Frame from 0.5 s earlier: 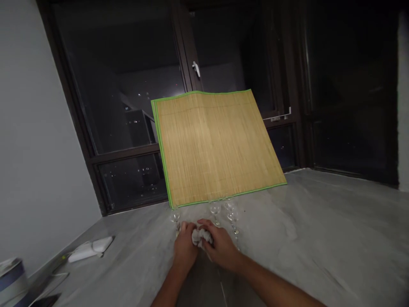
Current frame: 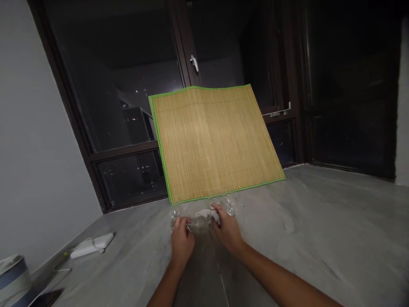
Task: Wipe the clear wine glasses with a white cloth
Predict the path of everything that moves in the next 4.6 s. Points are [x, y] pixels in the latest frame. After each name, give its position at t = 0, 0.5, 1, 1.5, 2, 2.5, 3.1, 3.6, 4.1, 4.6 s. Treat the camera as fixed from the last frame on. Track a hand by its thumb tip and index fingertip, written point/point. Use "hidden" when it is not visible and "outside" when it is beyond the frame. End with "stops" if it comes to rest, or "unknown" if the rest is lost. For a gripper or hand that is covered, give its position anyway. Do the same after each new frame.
white cloth: [208, 215] [207, 235] [209, 223] [205, 230] [210, 218] [207, 226] [235, 190] [239, 187] [238, 188] [235, 189]
clear wine glass: [197, 224] [197, 226] [199, 221] [196, 221] [199, 226] [200, 226] [219, 223] [227, 214] [228, 214] [225, 214]
left hand: [187, 232]/[193, 225] [189, 234]/[195, 226] [196, 231]/[197, 227] [196, 222]/[193, 215] [193, 234]/[199, 227] [194, 235]/[199, 226] [221, 227]/[215, 223] [227, 217]/[222, 214] [230, 215]/[224, 213] unknown
right hand: [214, 220]/[210, 206] [206, 234]/[199, 214] [209, 218]/[209, 205] [205, 232]/[202, 216] [213, 221]/[207, 208] [212, 230]/[202, 213] [238, 191]/[243, 180] [242, 189]/[248, 179] [241, 189]/[246, 179] [238, 191]/[244, 181]

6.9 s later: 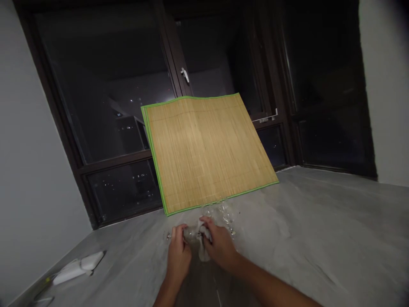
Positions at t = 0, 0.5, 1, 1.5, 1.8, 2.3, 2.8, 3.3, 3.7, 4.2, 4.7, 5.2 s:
white cloth: [204, 239] [202, 258] [203, 239] [202, 246] [231, 198] [245, 198] [244, 199] [244, 200] [240, 204] stops
clear wine glass: [189, 234] [188, 240] [186, 235] [189, 226] [208, 230] [219, 242] [217, 245] [217, 243] [217, 243] [217, 243] [218, 239] [220, 233]
left hand: [184, 242]/[190, 228] [189, 249]/[196, 237] [192, 249]/[199, 244] [199, 236]/[196, 231] [219, 255]/[215, 240] [229, 251]/[222, 234] [216, 252]/[212, 242] [221, 260]/[218, 239] [220, 260]/[218, 240] [221, 258]/[221, 238] [224, 256]/[222, 227] [228, 248]/[226, 227]
right hand: [206, 237]/[199, 219] [200, 248]/[193, 223] [207, 235]/[195, 222] [202, 230]/[207, 204] [237, 193]/[247, 180] [249, 197]/[255, 187] [248, 198]/[253, 188] [248, 200]/[252, 191] [245, 205]/[247, 195] [243, 205]/[245, 196] stops

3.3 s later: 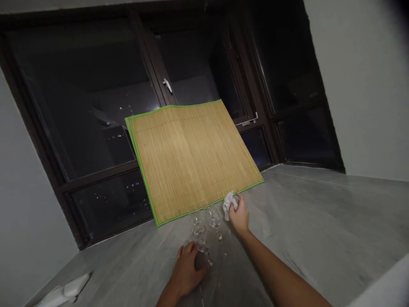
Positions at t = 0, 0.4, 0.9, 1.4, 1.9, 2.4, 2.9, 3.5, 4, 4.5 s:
clear wine glass: [199, 233] [199, 233] [199, 233] [199, 233] [202, 229] [197, 249] [172, 267] [137, 258] [128, 266] [125, 266]
clear wine glass: [203, 253] [203, 253] [203, 253] [205, 246] [207, 239] [201, 266] [165, 284] [136, 267] [126, 279] [121, 284]
clear wine glass: [196, 222] [196, 222] [196, 222] [196, 222] [199, 221] [201, 242] [178, 252] [141, 250] [139, 254] [138, 253]
left hand: [208, 267]/[206, 246] [207, 267]/[205, 247] [208, 265]/[208, 244] [211, 262]/[210, 233] [216, 254]/[214, 233] [211, 290]/[217, 257] [180, 297]/[187, 266] [152, 273]/[155, 257] [143, 287]/[147, 268] [135, 295]/[141, 274]
right hand: [233, 204]/[236, 194] [231, 208]/[232, 198] [229, 208]/[231, 199] [229, 209]/[230, 199] stops

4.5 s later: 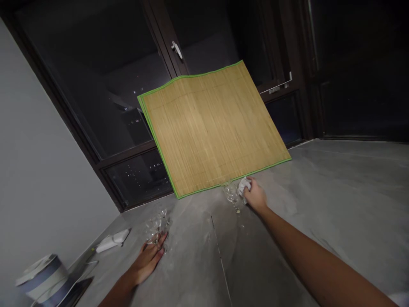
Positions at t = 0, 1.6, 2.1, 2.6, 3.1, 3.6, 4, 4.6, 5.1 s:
clear wine glass: [151, 239] [143, 249] stops
clear wine glass: [229, 190] [229, 190] [229, 190] [231, 200] [183, 215] [179, 210] [175, 211] [164, 220] [164, 220]
clear wine glass: [234, 200] [234, 200] [234, 200] [232, 210] [182, 224] [176, 220] [173, 222] [171, 224] [171, 225]

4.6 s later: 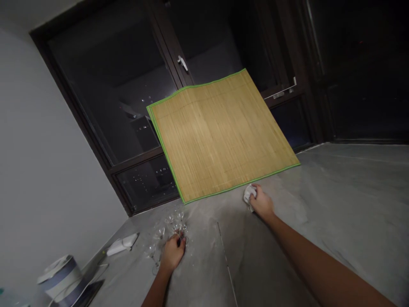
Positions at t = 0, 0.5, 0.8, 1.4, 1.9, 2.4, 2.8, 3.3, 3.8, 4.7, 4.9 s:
white cloth: [249, 194] [249, 196] [249, 194] [248, 196] [244, 197] [226, 217] [223, 206] [219, 215] [222, 225] [242, 191] [242, 191]
clear wine glass: [178, 229] [178, 230] [178, 230] [178, 231] [179, 240] [216, 213] [216, 217] [214, 217] [214, 222] [216, 205] [220, 201]
left hand: [184, 238]/[184, 233] [182, 239]/[185, 230] [180, 240]/[182, 233] [143, 261]/[136, 263] [184, 247]/[178, 233] [213, 223]/[207, 208] [219, 227]/[219, 210] [216, 225]/[212, 209] [218, 227]/[216, 219] [225, 205]/[216, 203] [227, 197]/[218, 197]
right hand: [253, 194]/[254, 186] [252, 194]/[253, 187] [252, 194]/[253, 186] [251, 194]/[252, 187] [247, 197]/[246, 188] [224, 214]/[223, 197] [226, 208]/[221, 191] [224, 219]/[213, 201] [217, 224]/[211, 202] [244, 186]/[250, 177] [245, 187]/[251, 176]

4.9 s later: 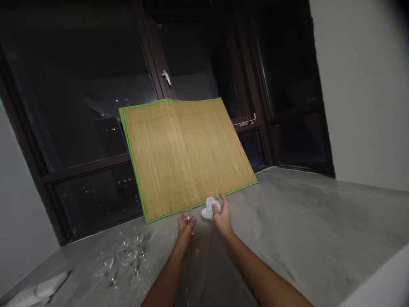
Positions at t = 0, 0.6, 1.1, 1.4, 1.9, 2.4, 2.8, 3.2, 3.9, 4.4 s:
white cloth: [210, 208] [200, 213] [198, 219] [192, 227] [184, 239] [193, 224] [190, 240] [191, 251] [215, 207] [217, 207]
clear wine glass: [130, 258] [130, 258] [142, 253] [186, 232] [177, 233] [184, 229] [179, 240] [177, 245] [190, 232] [192, 230]
left hand: [195, 215]/[187, 215] [136, 265]/[118, 269] [157, 246]/[154, 244] [189, 240]/[183, 229] [175, 241]/[168, 229] [176, 246]/[178, 229] [176, 251]/[179, 234] [179, 251]/[181, 241] [201, 244]/[195, 235] [200, 229]/[194, 224]
right hand: [213, 203]/[219, 193] [203, 213]/[210, 195] [200, 215]/[205, 199] [192, 223]/[197, 205] [183, 239]/[185, 215] [194, 221]/[195, 208] [188, 241]/[182, 225] [187, 242]/[180, 220] [219, 203]/[227, 194] [220, 204]/[228, 195]

